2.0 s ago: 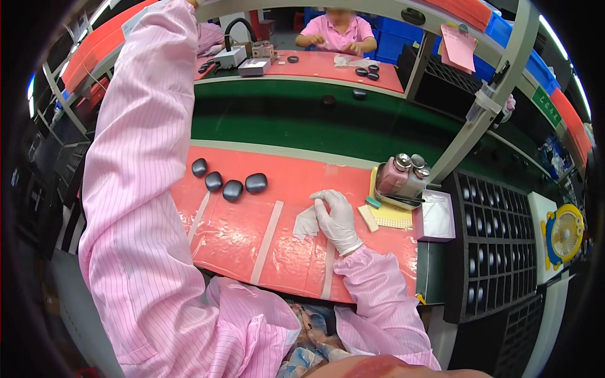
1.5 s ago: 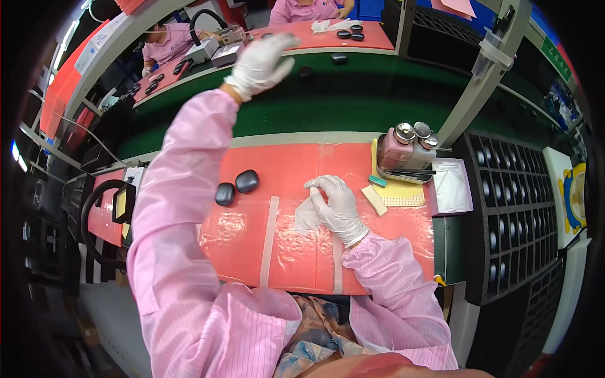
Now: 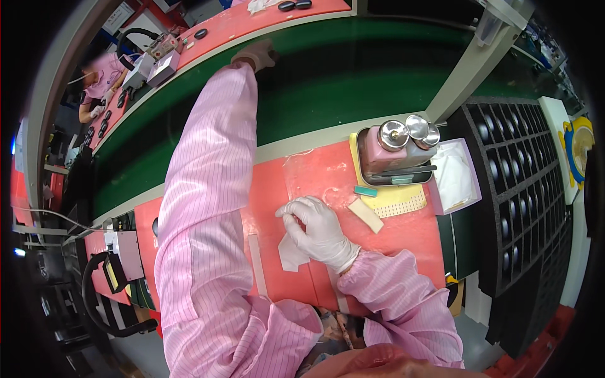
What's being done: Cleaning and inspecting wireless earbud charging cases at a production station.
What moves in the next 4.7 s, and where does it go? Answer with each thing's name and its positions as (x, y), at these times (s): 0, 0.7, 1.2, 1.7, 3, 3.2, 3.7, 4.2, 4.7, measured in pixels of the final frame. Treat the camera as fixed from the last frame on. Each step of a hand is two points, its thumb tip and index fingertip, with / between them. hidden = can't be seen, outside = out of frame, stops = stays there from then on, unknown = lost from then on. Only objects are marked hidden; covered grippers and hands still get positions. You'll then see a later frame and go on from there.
white cleaning cloth: (291, 253) (291, 253) (291, 253) (291, 253) (296, 258) (288, 268) (265, 294) (239, 322) (257, 332)
dark gray earbud case: hidden (266, 214) (265, 295) (262, 304) (189, 309) (195, 336) (209, 323) (231, 315) (249, 321)
left hand: (269, 62)/(270, 49) (281, 227)/(258, 198) (274, 310)/(263, 289) (282, 316)/(265, 298) (176, 307)/(187, 304) (181, 332)/(202, 322) (184, 320)/(212, 293) (192, 302)/(233, 295) (215, 306)/(256, 305)
right hand: (287, 218)/(283, 217) (292, 212)/(293, 199) (276, 292)/(262, 282) (271, 313)/(262, 292) (309, 258)/(298, 258) (399, 146)/(400, 131) (400, 117)/(394, 105) (262, 316)/(236, 321) (277, 326)/(254, 334)

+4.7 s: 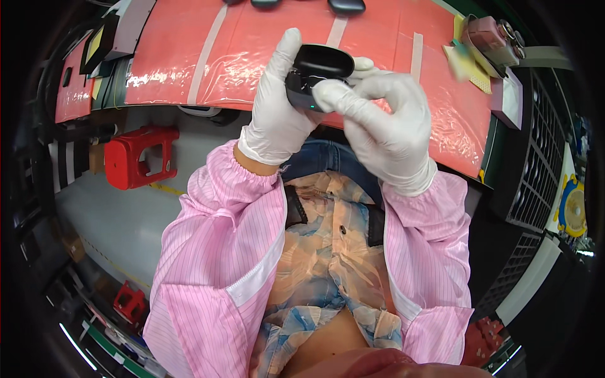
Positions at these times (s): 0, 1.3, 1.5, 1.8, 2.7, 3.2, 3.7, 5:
white cleaning cloth: (326, 94) (339, 83) (361, 71) (312, 114) (333, 87) (338, 87) (311, 103) (376, 90)
dark gray earbud case: (318, 77) (313, 83) (312, 78) (310, 79) (313, 77) (312, 73) (302, 70) (302, 74)
left hand: (284, 33)/(349, 55) (272, 63)/(337, 50) (268, 66)/(333, 46) (273, 67)/(335, 48) (287, 78)/(329, 49) (298, 86)/(327, 42) (287, 76)/(311, 37) (266, 34)/(338, 55)
right hand: (361, 96)/(342, 81) (366, 91)/(353, 79) (364, 86)/(355, 73) (342, 111)/(328, 107) (339, 88)/(330, 79) (353, 88)/(342, 77) (317, 111)/(310, 107) (384, 99)/(376, 90)

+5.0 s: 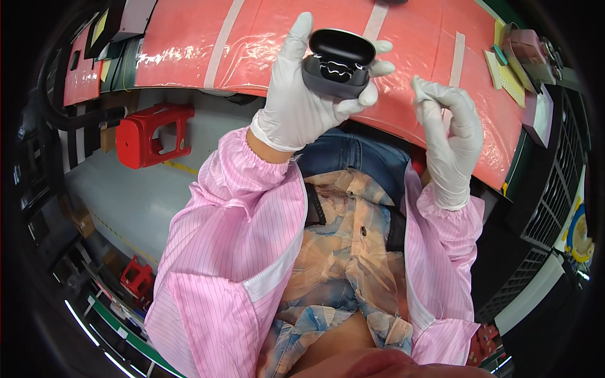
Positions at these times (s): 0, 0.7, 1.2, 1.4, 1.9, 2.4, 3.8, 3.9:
white cleaning cloth: (419, 92) (372, 62) (406, 67) (424, 56) (431, 78) (369, 89) (429, 60) (428, 59)
dark gray earbud case: (337, 64) (347, 70) (351, 70) (364, 76) (363, 75) (370, 75) stops
left hand: (298, 15)/(379, 46) (294, 27)/(381, 37) (324, 25)/(381, 59) (336, 31)/(393, 66) (339, 36)/(393, 68) (364, 46)/(394, 54) (346, 27)/(410, 56) (343, 26)/(408, 56)
right hand: (425, 102)/(418, 92) (408, 88)/(382, 63) (423, 79)/(413, 64) (431, 75)/(421, 58) (442, 95)/(442, 74) (398, 94)/(389, 79) (440, 68)/(446, 45) (437, 69)/(439, 47)

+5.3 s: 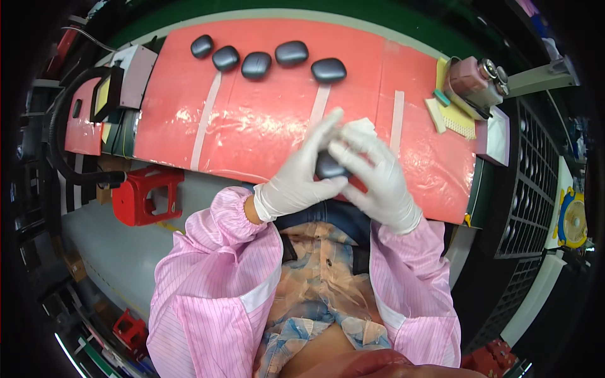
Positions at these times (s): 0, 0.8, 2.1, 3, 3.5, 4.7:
white cleaning cloth: (361, 129) (361, 129) (351, 129) (305, 139) (294, 136) (290, 160)
dark gray earbud case: (332, 164) (472, 165) stops
dark gray earbud case: (328, 70) (359, 105) (246, 205) (172, 170) (244, 170) (252, 176)
left hand: (344, 180)/(338, 114) (365, 101)/(364, 81) (241, 196)/(275, 195) (141, 166)/(179, 141) (218, 135)/(271, 139) (209, 174)/(272, 133)
right hand: (349, 170)/(344, 138) (406, 140)/(406, 121) (357, 135)/(357, 123) (311, 154)/(301, 142) (300, 157)/(282, 148) (287, 176)/(281, 168)

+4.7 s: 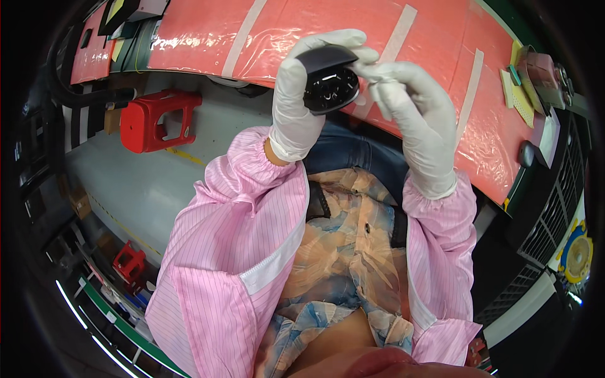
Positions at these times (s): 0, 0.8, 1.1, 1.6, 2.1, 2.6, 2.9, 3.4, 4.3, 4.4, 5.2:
white cleaning cloth: (371, 76) (365, 85) (337, 109) (377, 77) (419, 42) (423, 68) (427, 68) (429, 69) (427, 70) (444, 68) (438, 66)
dark gray earbud case: (329, 78) (331, 75) (318, 72) (331, 61) (363, 74) (357, 69) (370, 93) (361, 96) (358, 64) (364, 67) (381, 78)
left hand: (268, 61)/(352, 40) (270, 54)/(356, 32) (299, 79)/(333, 17) (275, 30)/(350, 22) (324, 25)/(389, 59) (323, 29)/(385, 58) (345, 34)/(410, 68) (323, 36)/(416, 82) (308, 27)/(380, 46) (315, 27)/(384, 49) (371, 60)/(406, 67)
right hand: (369, 92)/(359, 82) (365, 103)/(361, 84) (337, 107)/(331, 100) (376, 89)/(369, 72) (430, 61)/(422, 41) (427, 82)/(421, 69) (433, 80)/(431, 71) (431, 82)/(432, 75) (429, 79)/(431, 72) (435, 79)/(434, 69) (406, 114)/(417, 51)

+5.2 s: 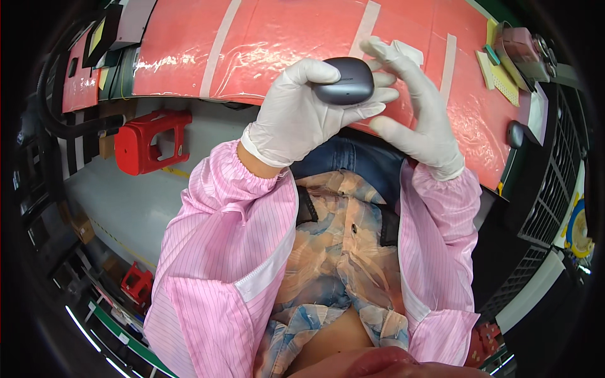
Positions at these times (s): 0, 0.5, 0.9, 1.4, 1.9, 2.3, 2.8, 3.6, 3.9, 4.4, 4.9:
dark gray earbud case: (343, 81) (349, 91) (367, 90) (490, 113) (502, 126) stops
left hand: (332, 65)/(372, 66) (332, 68)/(377, 77) (372, 115)/(368, 38) (368, 52)/(374, 15) outside outside outside unknown
right hand: (375, 113)/(378, 48) (361, 121)/(363, 62) (392, 105)/(413, 64) (490, 110)/(500, 97) (461, 106)/(469, 88) (294, 151)/(265, 131) (402, 169)/(395, 165) (436, 152)/(429, 142) (431, 155)/(426, 143) (431, 151)/(427, 138) (424, 105)/(431, 88)

